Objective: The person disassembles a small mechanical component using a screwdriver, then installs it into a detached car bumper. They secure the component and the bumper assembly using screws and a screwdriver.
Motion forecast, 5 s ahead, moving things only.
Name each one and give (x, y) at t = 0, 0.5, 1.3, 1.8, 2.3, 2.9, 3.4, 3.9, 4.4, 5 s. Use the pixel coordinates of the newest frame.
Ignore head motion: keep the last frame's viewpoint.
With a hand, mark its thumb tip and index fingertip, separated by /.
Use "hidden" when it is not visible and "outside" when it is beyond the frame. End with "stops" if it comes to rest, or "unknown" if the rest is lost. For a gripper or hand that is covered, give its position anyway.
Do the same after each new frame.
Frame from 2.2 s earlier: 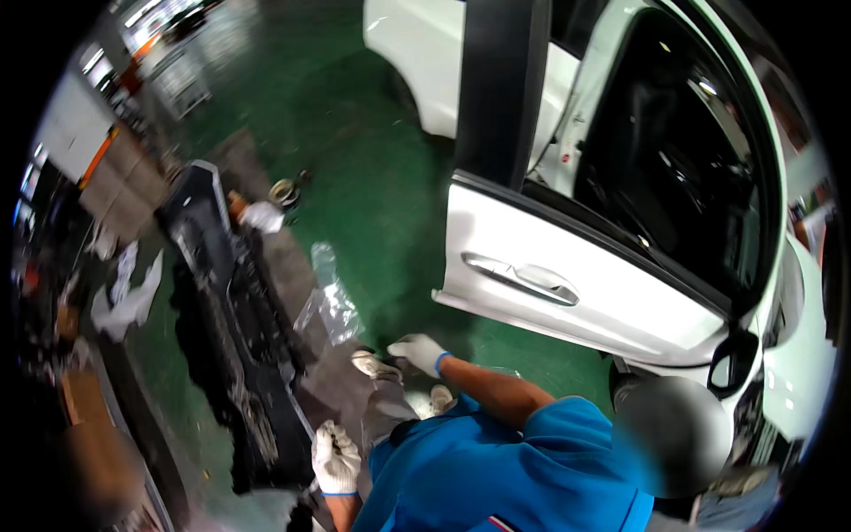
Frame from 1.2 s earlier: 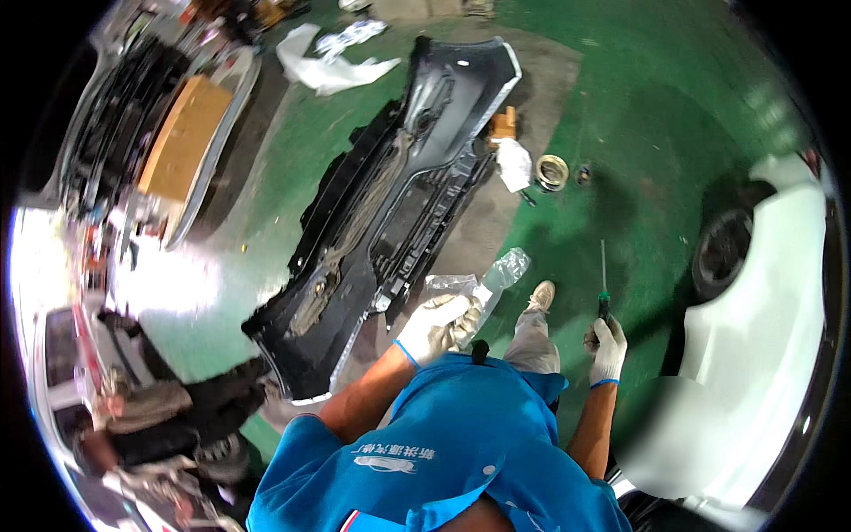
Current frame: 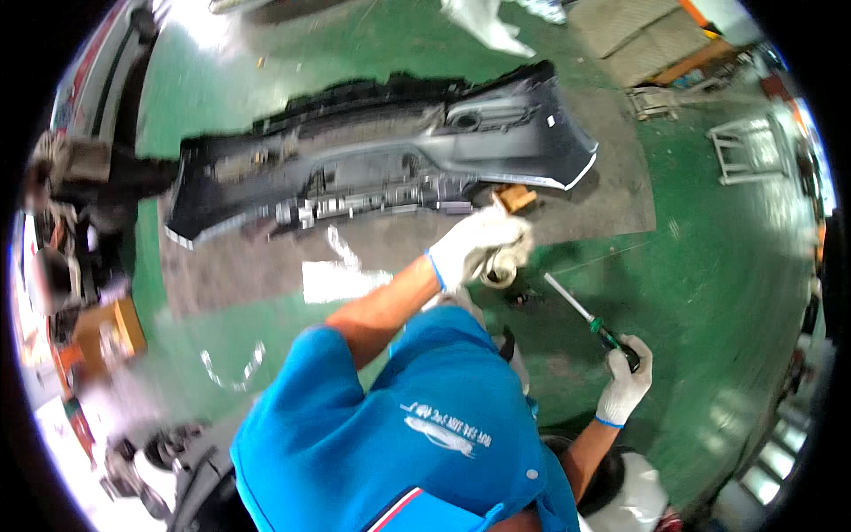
long green-handled screwdriver: (592, 321) (628, 235) (597, 243) (552, 240) (536, 219) (538, 219) (542, 243) (534, 263) stops
handful of small metal screws: (466, 262) (587, 205) (587, 302) (553, 285) (539, 269) (525, 253) stops
left hand: (510, 231)/(525, 229) (549, 183)/(580, 179) (589, 315)/(575, 289) (559, 290)/(548, 275) (536, 257)/(531, 248) (535, 281)/(533, 278) (519, 303)/(517, 297) (521, 313)/(513, 308) stops
right hand: (614, 351)/(625, 337) (655, 241)/(655, 229) (616, 233)/(608, 223) (566, 232)/(558, 223) (551, 212)/(546, 202) (554, 211)/(548, 201) (554, 224)/(543, 217) (546, 243)/(534, 236) stops

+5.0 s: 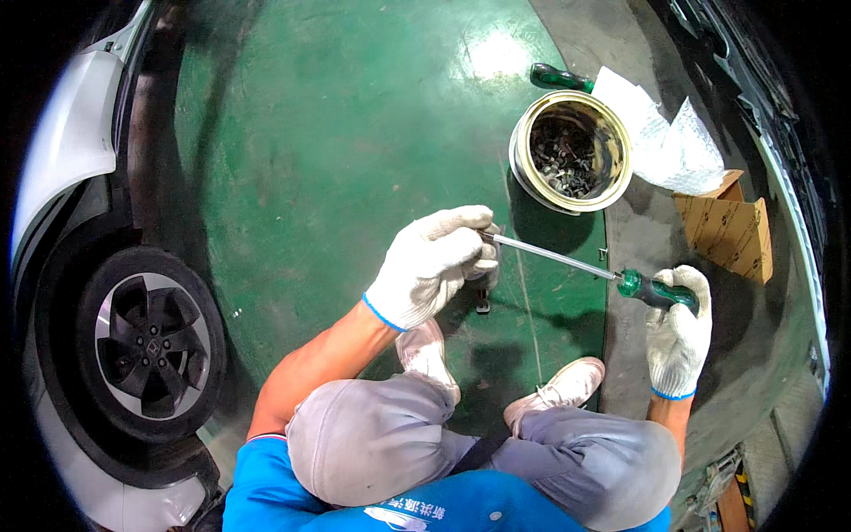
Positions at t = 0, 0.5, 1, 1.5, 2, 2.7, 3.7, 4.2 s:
long green-handled screwdriver: (606, 274) (652, 271) (625, 244) (479, 241) (506, 270) (609, 281) (612, 277) (525, 279)
grey fog lamp housing with blue and yellow plugs: (483, 259) (483, 259) (479, 253) (495, 251) (511, 257) (518, 283) (521, 261) (521, 269)
single small metal screw: (488, 235) (540, 229) (504, 236) (386, 235) (392, 283) (465, 296) (492, 255) (442, 256)
left hand: (465, 238)/(478, 215) (453, 247)/(459, 221) (459, 254)/(446, 253) (481, 261)/(458, 241) (490, 278)/(485, 234) (485, 296)/(514, 241) (501, 290)/(486, 217) (504, 289)/(486, 226)
right hand: (675, 308)/(683, 272) (717, 303)/(717, 271) (705, 255)/(708, 217) (557, 238)/(548, 224) (586, 259)/(570, 240) (709, 274)/(695, 224) (702, 349)/(747, 256) (586, 370)/(636, 261)

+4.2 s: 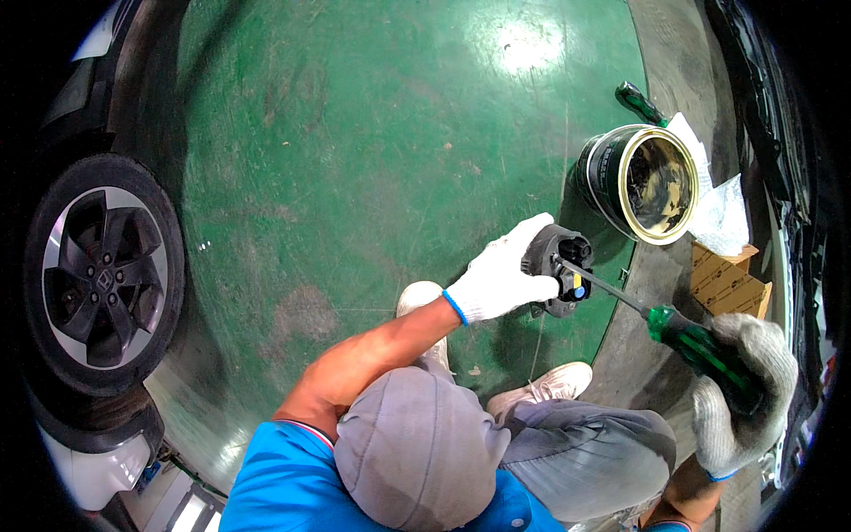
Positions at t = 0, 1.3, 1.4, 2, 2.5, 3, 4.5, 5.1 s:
long green-handled screwdriver: (645, 311) (653, 305) (723, 292) (684, 213) (676, 216) (680, 282) (667, 355) (669, 355)
grey fog lamp housing with blue and yellow plugs: (558, 270) (545, 281) (547, 274) (584, 267) (580, 279) (557, 280) (546, 285) (549, 291)
left hand: (550, 290)/(542, 219) (533, 289)/(531, 227) (539, 282)/(534, 220) (565, 293)/(568, 216) (555, 343)/(570, 207) (551, 284)/(559, 217) (547, 312)/(547, 234) (546, 320)/(545, 236)
right hand: (680, 402)/(740, 332) (728, 376)/(753, 311) (785, 379)/(806, 321) (612, 293)/(625, 270) (615, 292)/(625, 283) (690, 363)/(716, 311) (686, 412)/(706, 366) (697, 404)/(705, 366)

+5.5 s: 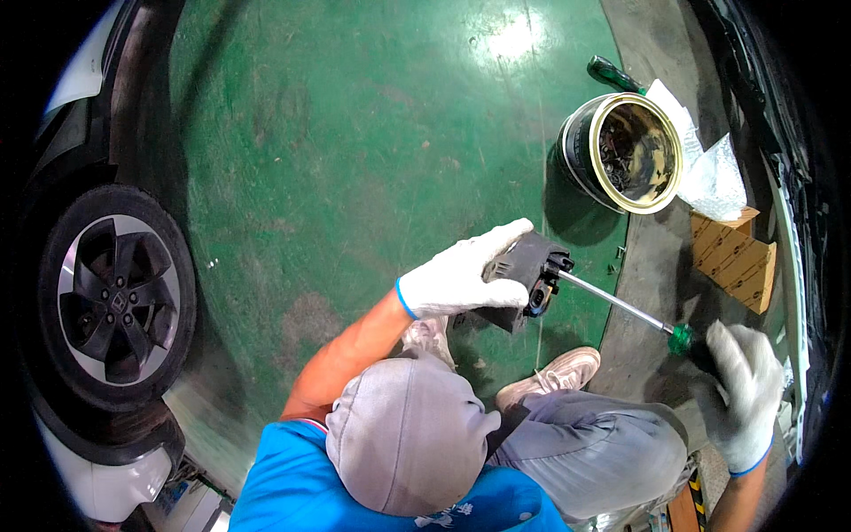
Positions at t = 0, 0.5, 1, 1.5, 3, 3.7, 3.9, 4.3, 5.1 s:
long green-handled screwdriver: (660, 325) (653, 325) (648, 336) (624, 323) (622, 331) (622, 312) (620, 319) (632, 303) (558, 296)
grey fog lamp housing with blue and yellow plugs: (524, 279) (514, 282) (517, 306) (510, 302) (508, 290) (505, 288) (503, 292) (520, 281) (471, 294)
left hand: (525, 303)/(522, 226) (513, 300)/(516, 229) (506, 295)/(528, 262) (500, 308)/(522, 262) (507, 308)/(510, 244) (507, 303)/(507, 241) (508, 302)/(511, 247) (510, 290)/(506, 232) (470, 314)/(443, 266)
right hand: (694, 387)/(711, 332) (694, 387)/(701, 329) (692, 397)/(711, 328) (686, 408)/(703, 336) (664, 381)/(665, 325) (675, 361)/(672, 298) (659, 365)/(658, 323) (688, 340)/(670, 286) (608, 333)/(592, 289)

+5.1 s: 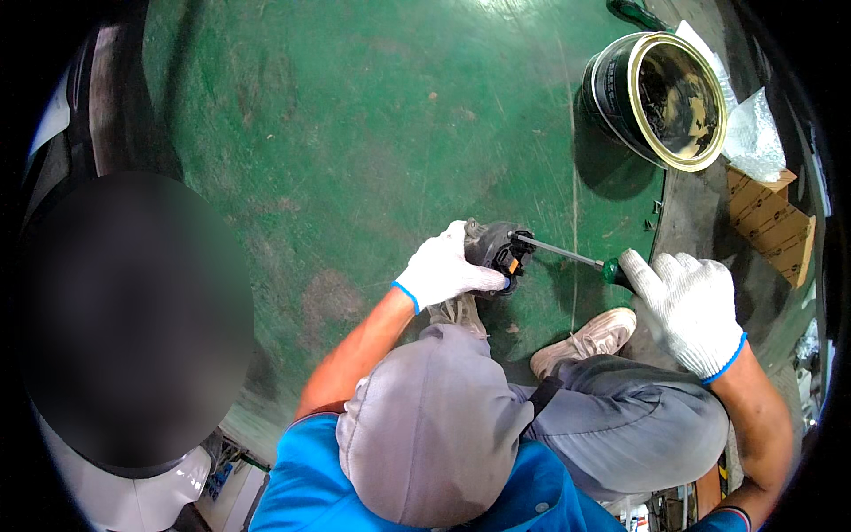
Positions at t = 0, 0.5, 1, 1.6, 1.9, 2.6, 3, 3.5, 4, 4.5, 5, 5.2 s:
long green-handled screwdriver: (597, 263) (606, 288) (613, 253) (611, 255) (601, 267) (602, 268) (608, 259) (599, 250) (599, 261) (614, 250) (619, 247) (621, 237)
grey fog lamp housing with blue and yellow plugs: (499, 258) (501, 272) (486, 224) (479, 220) (478, 234) (479, 236) (479, 227) (471, 225) (478, 238) (484, 226) (487, 217) (487, 209)
left hand: (499, 282)/(465, 228) (501, 289)/(477, 241) (488, 250)/(445, 192) (480, 248)/(439, 188) (473, 257)/(438, 198) (473, 259)/(437, 197) (476, 255)/(438, 191) (469, 252)/(433, 193) (476, 259)/(440, 199) (488, 253)/(444, 192) (491, 247)/(445, 185) (494, 240)/(442, 178)
right hand: (651, 306)/(635, 257) (645, 331)/(642, 285) (659, 308)/(655, 252) (657, 310)/(657, 254) (643, 316)/(642, 264) (642, 326)/(640, 277) (649, 307)/(654, 264) (648, 295)/(652, 247) (643, 312)/(650, 278) (653, 303)/(664, 256) (658, 296)/(670, 253) (662, 282)/(674, 242)

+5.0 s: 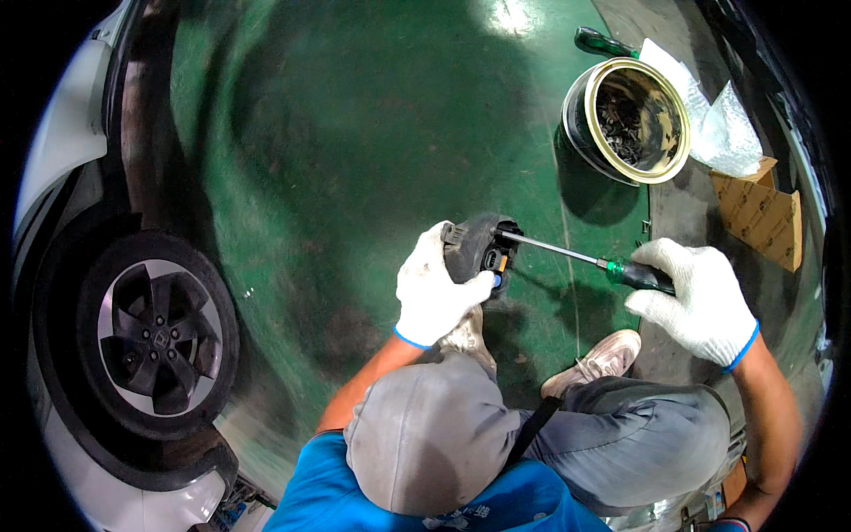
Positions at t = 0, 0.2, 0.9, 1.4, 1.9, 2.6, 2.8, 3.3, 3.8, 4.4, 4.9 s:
long green-handled screwdriver: (596, 262) (597, 253) (631, 274) (686, 258) (683, 249) (695, 251) stops
grey fog lamp housing with blue and yellow plugs: (483, 253) (482, 245) (443, 226) (521, 187) (630, 191) (602, 244) (591, 246) (601, 248) (602, 254) (542, 215) (575, 230)
left hand: (488, 278)/(445, 226) (490, 272)/(442, 221) (449, 247)/(411, 212) (515, 209)/(498, 152) (639, 229)/(585, 109) (601, 218)/(591, 187) (570, 201)/(585, 196) (606, 251)/(583, 182) (610, 253)/(587, 190) (501, 165)/(549, 172) (543, 229)/(553, 164)
right hand: (637, 300)/(644, 259) (643, 289)/(647, 249) (678, 322)/(687, 283) (681, 296)/(695, 275) (682, 278)/(702, 253) (678, 283)/(691, 238) (669, 287)/(685, 229) (661, 277)/(654, 238) (660, 275)/(653, 241) (672, 241)/(655, 200) (644, 271)/(631, 247)

